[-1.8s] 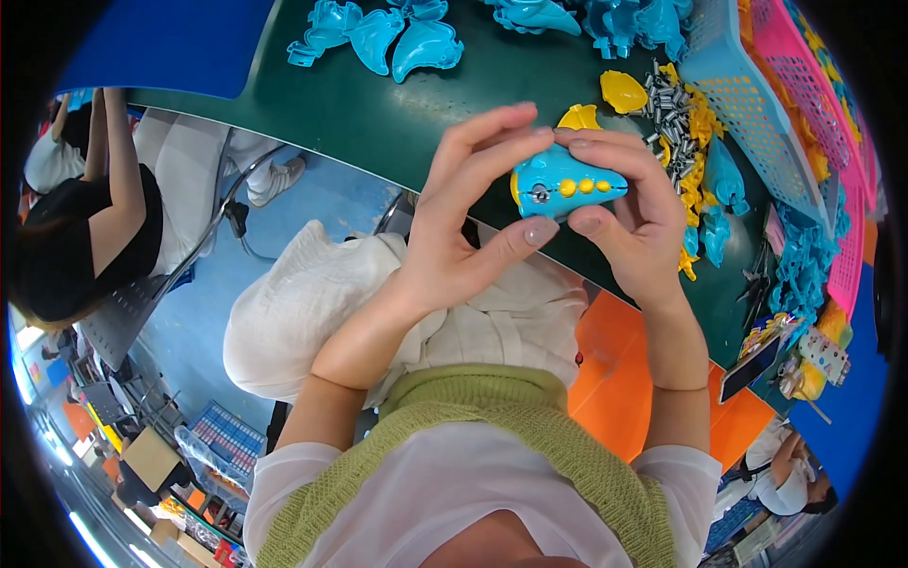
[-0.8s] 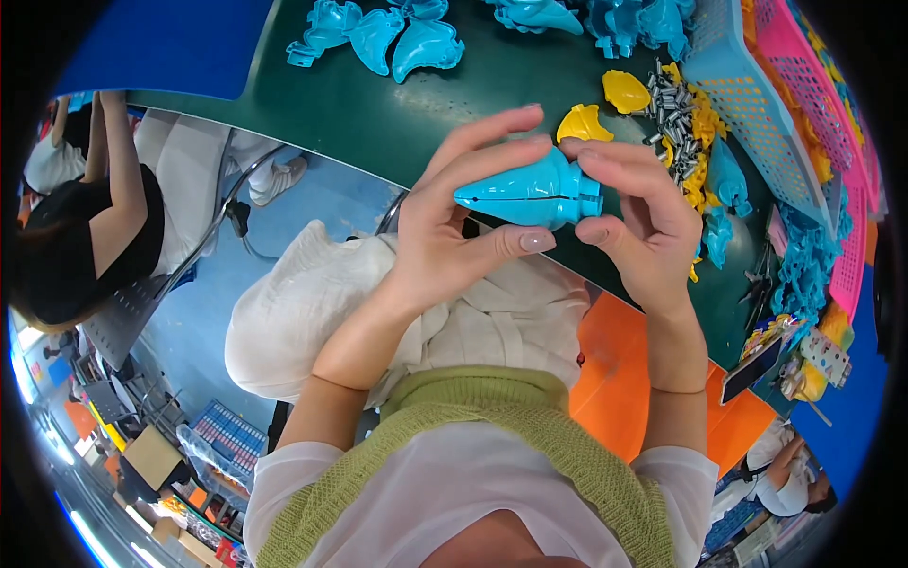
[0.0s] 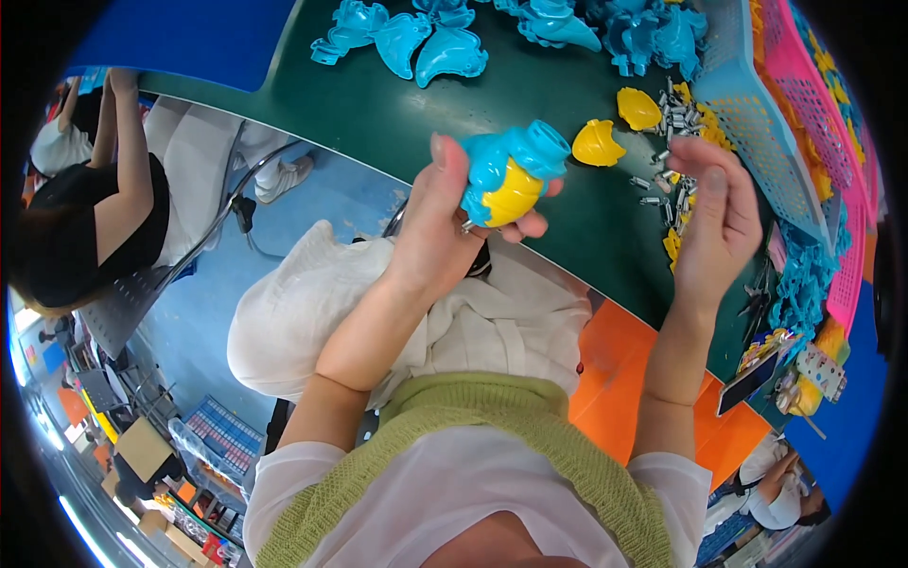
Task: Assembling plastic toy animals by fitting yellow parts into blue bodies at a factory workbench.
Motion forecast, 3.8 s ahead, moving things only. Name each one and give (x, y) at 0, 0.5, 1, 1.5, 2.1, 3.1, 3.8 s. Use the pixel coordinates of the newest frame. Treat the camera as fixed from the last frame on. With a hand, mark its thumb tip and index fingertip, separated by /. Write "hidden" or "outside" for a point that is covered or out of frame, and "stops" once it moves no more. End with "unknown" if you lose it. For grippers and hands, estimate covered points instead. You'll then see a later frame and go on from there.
blue toy animal body with yellow belly: (511, 173) (508, 160) (528, 160) (520, 144) (524, 136) stops
left hand: (434, 138)/(530, 154) (434, 124)/(537, 130) (489, 140)/(520, 122) (466, 120)/(523, 117) (475, 117)/(519, 114) (475, 117)/(520, 114) (488, 125)/(521, 112)
right hand: (717, 170)/(693, 148) (665, 165)/(666, 148) (690, 153)/(693, 143) (648, 153)/(652, 144) (663, 138)/(669, 128) (647, 138)/(650, 123) (650, 139)/(650, 130)

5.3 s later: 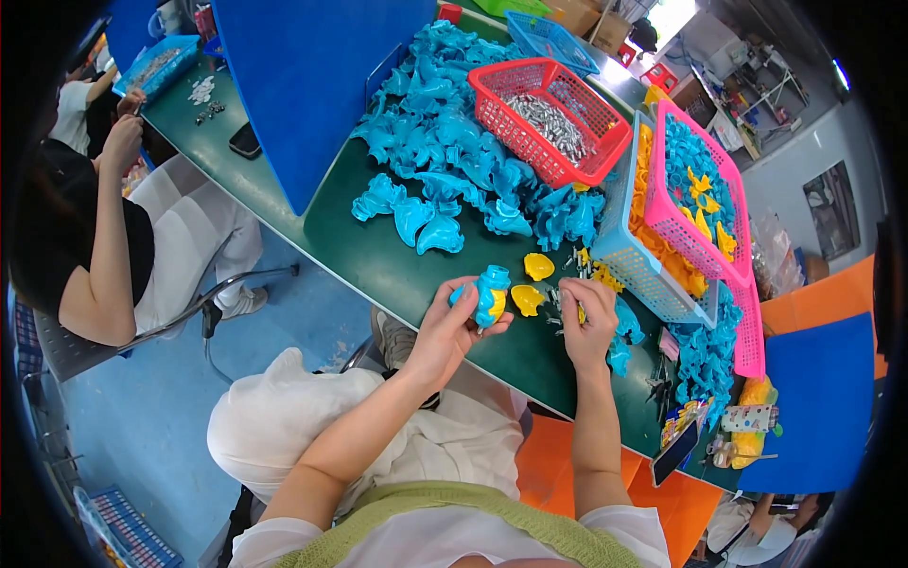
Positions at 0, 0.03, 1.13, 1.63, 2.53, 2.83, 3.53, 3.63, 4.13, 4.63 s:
right hand: (567, 293)/(566, 287) (566, 294)/(566, 287) (672, 257)/(670, 256) (672, 254)/(667, 253) (667, 255)/(658, 256) (671, 254)/(665, 254) (674, 225)/(658, 206) (664, 241)/(634, 219) (642, 257)/(630, 246) (657, 267)/(650, 259)

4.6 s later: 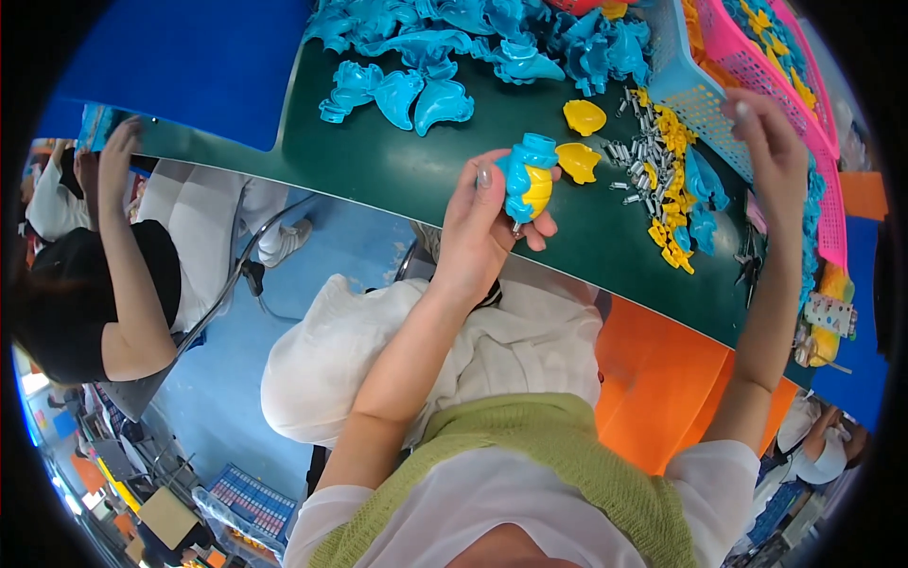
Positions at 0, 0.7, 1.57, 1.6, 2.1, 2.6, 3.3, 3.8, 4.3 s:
left hand: (481, 162)/(524, 151) (487, 172)/(515, 165) (472, 166)/(507, 154) (472, 165)/(507, 152) (480, 162)/(514, 148) (483, 164)/(514, 155) (490, 172)/(510, 157) (494, 177)/(516, 166) (504, 176)/(521, 165)
right hand: (743, 115)/(731, 103) (698, 151)/(696, 140) (701, 227)/(701, 214) (704, 228)/(705, 216) (739, 252)/(740, 242) (722, 120)/(723, 97) (778, 100)/(756, 102) (713, 6)/(708, 3) (721, 46)/(715, 15)

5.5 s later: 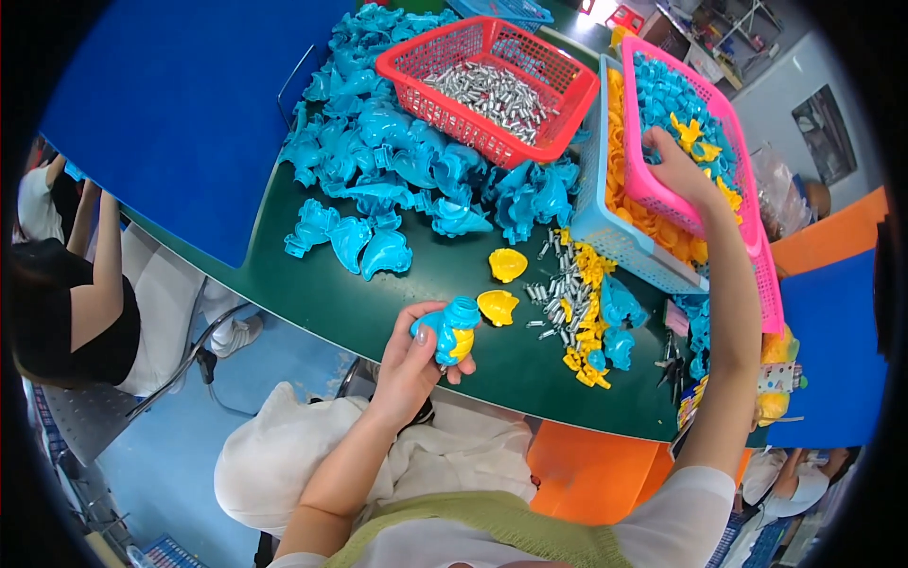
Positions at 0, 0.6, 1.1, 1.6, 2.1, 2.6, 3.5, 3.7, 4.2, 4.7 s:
blue toy animal body with yellow belly: (451, 331) (450, 333) (453, 328) (457, 333) (475, 343) (477, 340) (469, 359) (462, 361) (541, 309) (710, 488)
bunch of blue plastic rings: hidden hidden hidden hidden (515, 237) (525, 269) stops
blue plastic ring: hidden hidden hidden hidden hidden (559, 245) (505, 355) (496, 358) (576, 308) hidden
left hand: (423, 325)/(443, 309) (426, 329)/(441, 310) (427, 323)/(443, 305) (448, 336)/(446, 308) (475, 357)/(463, 317) (479, 356)/(465, 314) (479, 368)/(453, 329) (459, 357)/(446, 332) (443, 329)/(463, 304) (470, 341)/(481, 325)
right hand: (637, 166)/(638, 144) (654, 146)/(661, 129) (675, 136)/(679, 107) (605, 123)/(632, 90) (519, 233)/(515, 211) (572, 247)/(552, 226) (513, 367)/(505, 336) (501, 377)/(493, 344) (595, 306)/(570, 290) (729, 477)/(729, 478)

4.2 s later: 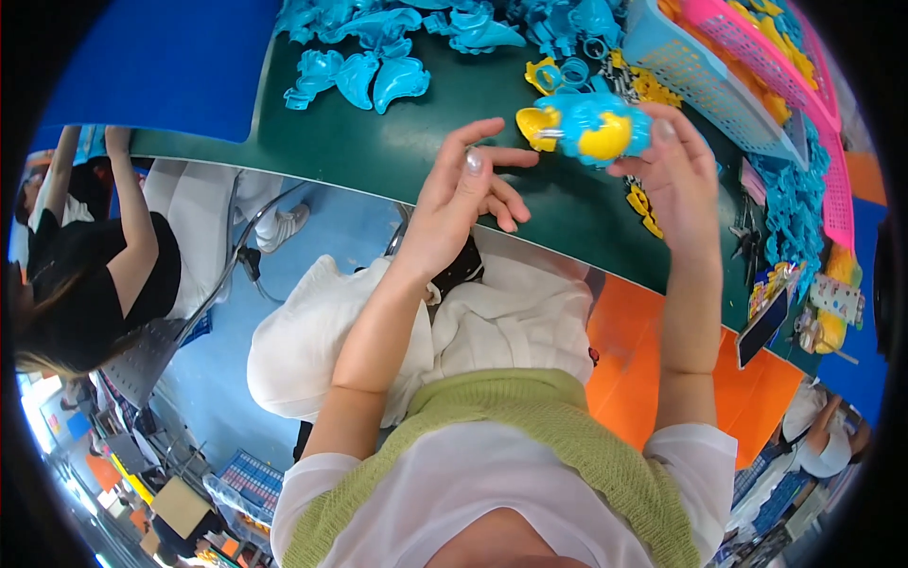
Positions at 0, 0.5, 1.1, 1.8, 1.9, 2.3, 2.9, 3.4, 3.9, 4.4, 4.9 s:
blue toy animal body with yellow belly: (596, 129) (761, 405) hidden hidden hidden hidden hidden hidden hidden hidden hidden
blue toy body half shell: (400, 81) (400, 81) (400, 81) (400, 81) (400, 81) (400, 81) (400, 81) (400, 81) (432, 97) (507, 176) (512, 182)
small metal pin: hidden hidden hidden hidden hidden hidden hidden hidden hidden (574, 138) (542, 164)
left hand: (469, 148)/(498, 126) (508, 165)/(522, 149) (498, 165)/(513, 151) (510, 171)/(521, 155) (510, 171)/(521, 155) (506, 171)/(519, 153) (508, 184)/(515, 163) (366, 82)/(376, 56) (440, 82)/(445, 60) (507, 162)/(497, 143) (513, 161)/(521, 152)
right hand: (663, 129)/(630, 110) (780, 400)/(780, 401) (798, 348)/(803, 345) (713, 212)/(715, 189) (700, 204)/(702, 186) (717, 204)/(722, 194) (677, 150)/(676, 134) (602, 153)/(602, 144) (592, 150)/(594, 142) (583, 152)/(584, 136) (558, 171)/(552, 156)

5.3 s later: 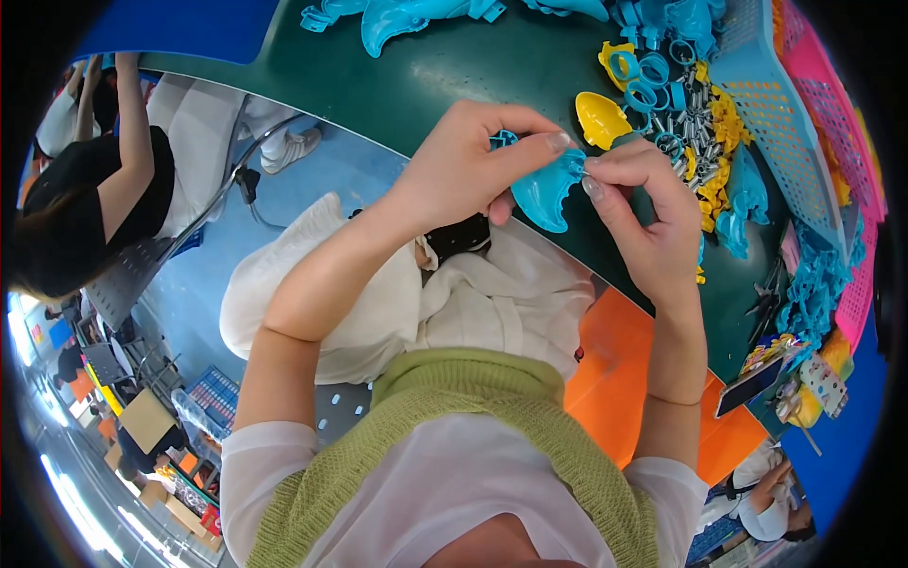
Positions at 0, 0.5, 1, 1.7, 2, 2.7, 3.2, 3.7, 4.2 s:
blue toy body half shell: (543, 183) (527, 147) (519, 139) (542, 107) (545, 113) (554, 119) (558, 127) (570, 152) (571, 162)
small metal pin: (583, 169) (584, 173) (589, 153) (589, 72) (591, 79) (603, 90) (609, 99) (615, 110) (612, 114)
small yellow plastic spine piece: hidden hidden hidden hidden hidden (690, 163) (687, 158) (620, 136) (613, 146)
left hand: (560, 144)/(568, 152) (580, 159)/(567, 139) (562, 131)/(556, 122) (571, 142)/(552, 63) (568, 148)/(555, 73) (580, 162)/(567, 77) (582, 175)/(575, 81) (596, 201)/(581, 103) (595, 214)/(580, 108)
right hand: (595, 185)/(599, 172) (589, 193)/(598, 183) (644, 169)/(650, 148) (673, 174)/(678, 161) (648, 177)/(657, 164) (745, 160)/(745, 144) (695, 171)/(705, 169) (634, 171)/(647, 160) (607, 176)/(625, 170)

